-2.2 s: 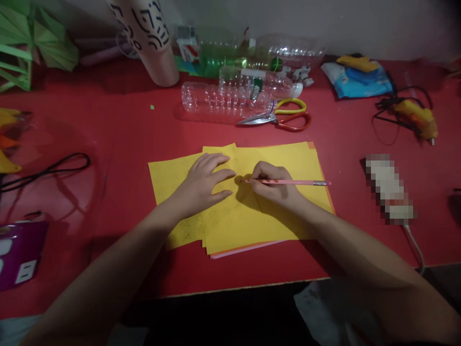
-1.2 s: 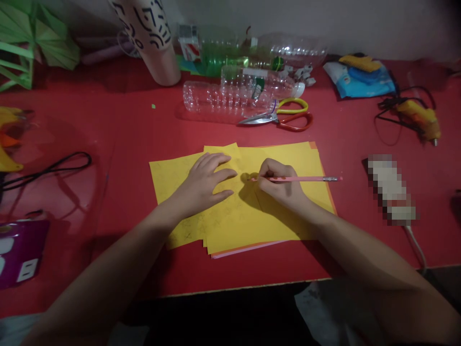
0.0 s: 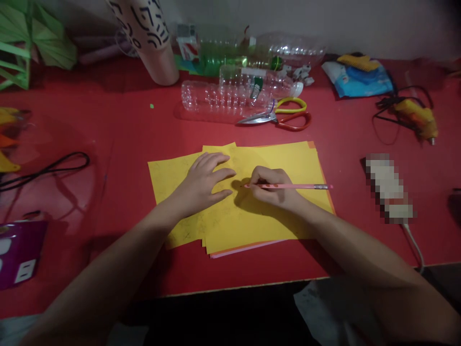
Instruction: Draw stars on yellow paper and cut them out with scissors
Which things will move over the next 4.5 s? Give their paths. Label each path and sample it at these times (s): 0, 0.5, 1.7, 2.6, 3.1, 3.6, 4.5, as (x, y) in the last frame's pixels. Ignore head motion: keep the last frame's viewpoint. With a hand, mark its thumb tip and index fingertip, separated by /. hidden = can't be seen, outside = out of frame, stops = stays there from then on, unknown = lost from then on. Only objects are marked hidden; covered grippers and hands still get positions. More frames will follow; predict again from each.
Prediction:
pink pencil: (288, 186) (294, 167) (292, 188) (291, 188) (291, 187) (294, 186) (297, 185)
left hand: (230, 189)/(233, 178) (230, 189)/(234, 176) (229, 194)/(236, 193) stops
right hand: (252, 187)/(258, 191) (256, 165)/(262, 175) (255, 193)/(260, 195) (254, 189)/(259, 194) (254, 186)/(259, 191) (257, 189)/(263, 191) (257, 191)/(266, 193)

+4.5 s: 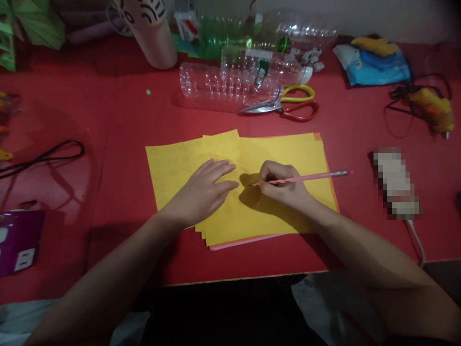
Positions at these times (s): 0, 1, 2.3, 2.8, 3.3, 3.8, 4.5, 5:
pink pencil: (301, 178) (293, 186) (301, 184) (300, 187) (298, 191) (298, 186) (306, 170) (297, 187)
left hand: (228, 189)/(237, 187) (227, 188)/(237, 185) (228, 189)/(235, 185) (228, 189)/(235, 184) (227, 189)/(237, 184) (227, 189)/(236, 185) (232, 197)/(237, 181) (225, 187)/(234, 186)
right hand: (258, 184)/(268, 186) (251, 185)/(256, 188) (258, 181)/(266, 186) (257, 185)/(265, 189) (255, 188)/(262, 194) (256, 187)/(262, 190) (261, 167)/(266, 177) (255, 187)/(260, 191)

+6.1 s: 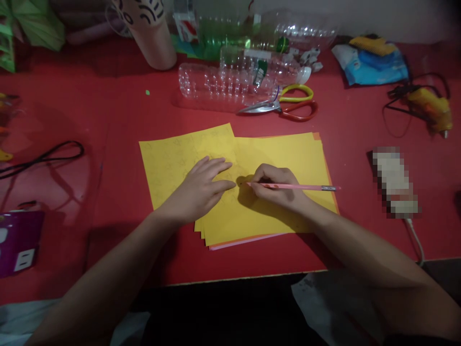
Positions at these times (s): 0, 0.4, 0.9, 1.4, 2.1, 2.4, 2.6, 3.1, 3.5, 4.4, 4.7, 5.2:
pink pencil: (293, 186) (292, 186) (294, 186) (298, 186) (298, 186) (295, 188) (292, 189) (291, 190) (295, 191) (297, 193) (295, 196) (293, 197)
right hand: (252, 185)/(257, 189) (251, 183)/(258, 187) (253, 184)/(259, 187) (255, 187)/(262, 190) (256, 188)/(263, 191) (252, 187)/(259, 189) (250, 187)/(257, 191) (248, 187)/(256, 190) (250, 186)/(260, 191) (250, 187)/(261, 192) (249, 190)/(258, 197) (248, 192)/(256, 199)

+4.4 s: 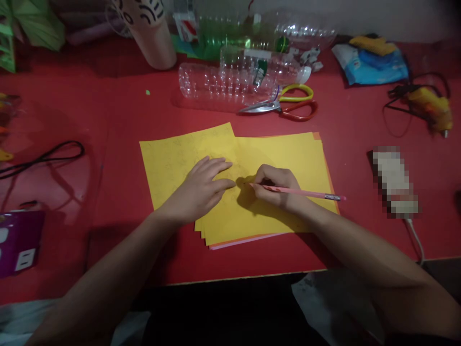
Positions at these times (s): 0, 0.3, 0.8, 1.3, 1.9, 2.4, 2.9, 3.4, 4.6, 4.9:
left hand: (224, 186)/(233, 187) (224, 186)/(234, 186) (224, 186)/(234, 187) (219, 181)/(234, 176) (222, 188)/(234, 193) stops

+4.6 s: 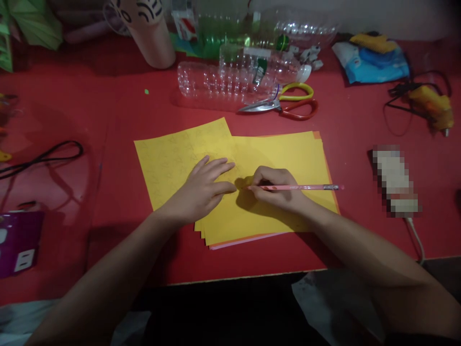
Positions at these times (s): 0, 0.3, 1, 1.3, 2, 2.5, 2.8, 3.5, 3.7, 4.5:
pink pencil: (296, 187) (292, 190) (297, 190) (299, 190) (302, 190) (297, 197) (294, 198) (292, 186) (272, 160) (227, 104)
yellow sheet with pencil drawings: (189, 171) (189, 171) (189, 171) (190, 171) (190, 171) (189, 171) (189, 171) (190, 174) (189, 170) (211, 187)
left hand: (223, 188)/(233, 192) (223, 188)/(232, 193) (223, 188)/(233, 192) (223, 188)/(232, 193) (223, 187)/(232, 193) (224, 188)/(233, 192) (223, 189)/(233, 192) (230, 195)/(239, 195) (236, 208)/(249, 201) (231, 194)/(227, 160)
right hand: (250, 188)/(258, 192) (246, 188)/(254, 192) (252, 187)/(260, 192) (254, 187)/(262, 191) (256, 186)/(265, 191) (250, 191)/(258, 197) (247, 193)/(256, 199) (261, 162)/(254, 161) (275, 149)/(261, 145) (246, 109)/(238, 107)

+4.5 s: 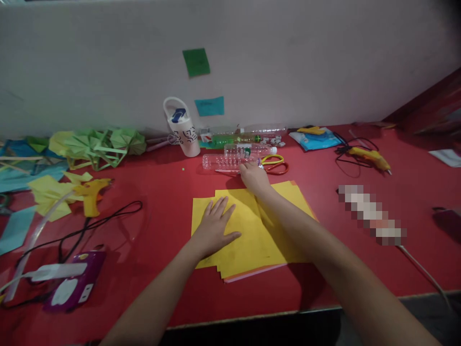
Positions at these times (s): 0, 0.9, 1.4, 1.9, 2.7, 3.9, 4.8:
yellow sheet with pencil drawings: (225, 228) (232, 226) (244, 226) (298, 186) (275, 225) (246, 212) (226, 209)
stack of yellow and colored paper: (264, 227) (264, 227) (264, 227) (265, 227) (266, 240) (170, 230) (165, 229)
left hand: (240, 233)/(235, 206) (212, 209)/(208, 193) (211, 203)/(209, 200) (222, 206)/(223, 192) (241, 212)/(237, 202) (151, 231)/(133, 217) (206, 210)/(207, 207)
right hand: (244, 172)/(240, 171) (248, 200)/(249, 196) (254, 194)/(257, 184) (296, 169)/(292, 172) (279, 194)/(285, 193) (267, 190)/(265, 186) (275, 169)/(270, 166)

